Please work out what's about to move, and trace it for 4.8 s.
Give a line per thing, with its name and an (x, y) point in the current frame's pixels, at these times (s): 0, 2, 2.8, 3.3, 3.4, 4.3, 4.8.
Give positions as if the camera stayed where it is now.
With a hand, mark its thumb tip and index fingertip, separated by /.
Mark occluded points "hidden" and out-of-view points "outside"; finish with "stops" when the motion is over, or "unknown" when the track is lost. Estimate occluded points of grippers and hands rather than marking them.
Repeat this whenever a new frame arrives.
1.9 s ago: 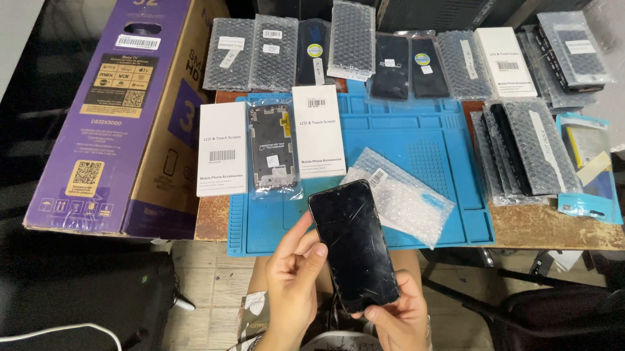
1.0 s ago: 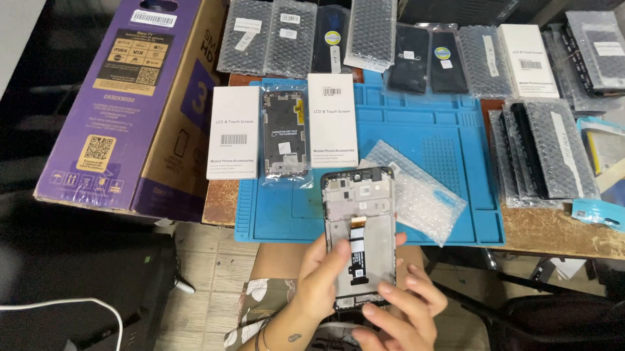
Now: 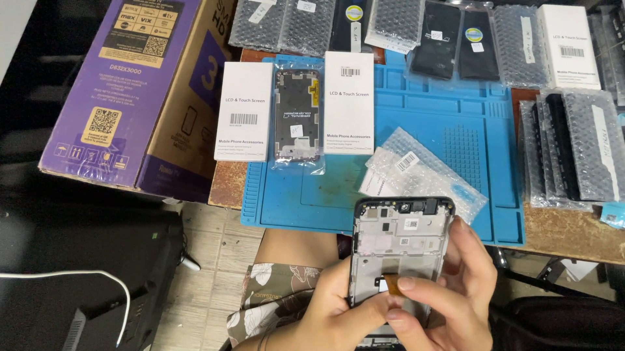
cracked phone screen assembly with metal frame: (398, 273) (427, 282) (398, 279) (389, 271) (386, 268) (402, 273) (392, 279)
left hand: (403, 294)/(420, 261) (404, 300)/(426, 251) (400, 283)/(409, 259) (381, 275)/(389, 259) (376, 272)/(367, 269) (400, 285)/(407, 268) (390, 284)/(389, 273)
right hand: (397, 309)/(403, 279) (463, 302)/(462, 290) (402, 255)/(439, 269) (457, 290)/(446, 286) (485, 341)/(487, 334) (417, 266)/(454, 270) (399, 266)/(433, 260)

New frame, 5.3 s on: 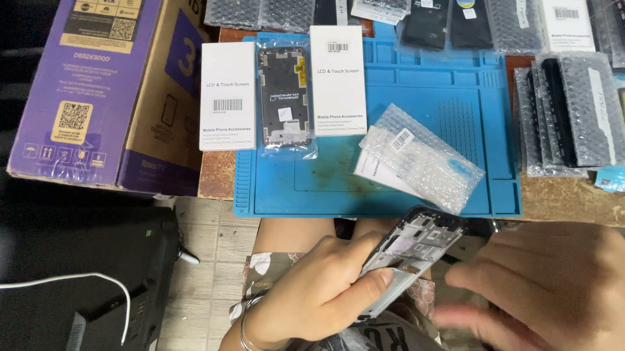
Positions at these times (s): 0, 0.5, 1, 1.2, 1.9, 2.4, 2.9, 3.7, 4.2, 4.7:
cracked phone screen assembly with metal frame: (402, 263) (407, 267) (400, 276) (402, 271) (408, 282) (408, 280) (425, 307) (404, 256) (403, 254) (409, 255)
left hand: (392, 274)/(390, 262) (404, 281)/(409, 255) (399, 280)/(397, 269) (389, 279)/(383, 268) (402, 296)/(415, 270) (394, 296)/(406, 267) (392, 304)/(424, 274) (369, 246)/(395, 222) (370, 250)/(394, 222) (338, 272)/(329, 242)
right hand: (443, 316)/(447, 278) (412, 261)/(463, 267) (410, 274)/(432, 263) (446, 314)/(437, 302) (416, 270)/(462, 286) (433, 306)/(449, 279) (470, 318)/(472, 325) (446, 252)/(462, 229) (443, 251)/(459, 229) (460, 245)/(460, 225)

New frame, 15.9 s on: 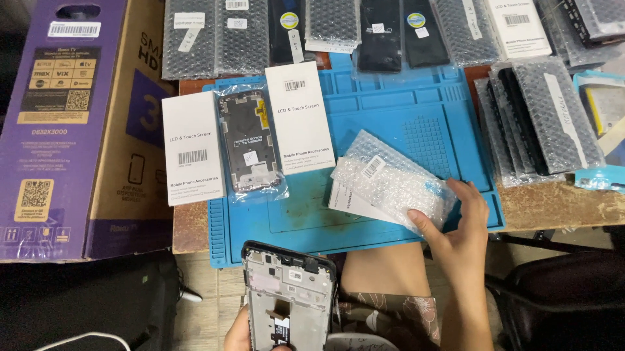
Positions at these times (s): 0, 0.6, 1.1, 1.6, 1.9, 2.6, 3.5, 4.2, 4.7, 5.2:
cracked phone screen assembly with metal frame: hidden (293, 316) (295, 314) (301, 310) (303, 309) (317, 295) (380, 270) (377, 317) (383, 328) (380, 326)
right hand: (414, 217)/(450, 184) (414, 219)/(447, 186) (415, 219)/(448, 187) (416, 218)/(449, 185) (415, 221)/(454, 183) (437, 220)/(485, 191) (430, 295)/(396, 264) (418, 297)/(376, 266) (418, 298)/(377, 273) (414, 299)/(372, 275)

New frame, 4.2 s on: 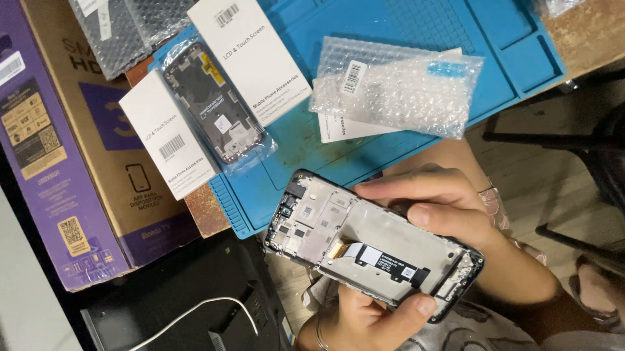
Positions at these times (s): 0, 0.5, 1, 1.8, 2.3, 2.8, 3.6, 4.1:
cracked phone screen assembly with metal frame: (373, 248) (382, 257) (379, 256) (298, 145) outside outside outside outside
left hand: (424, 299)/(414, 240) (426, 308)/(404, 237) (425, 298)/(417, 237) (363, 201)/(359, 121) unknown
right hand: (412, 214)/(360, 192) (411, 216)/(360, 200) (408, 218)/(357, 204) (450, 33)/(331, 56) unknown

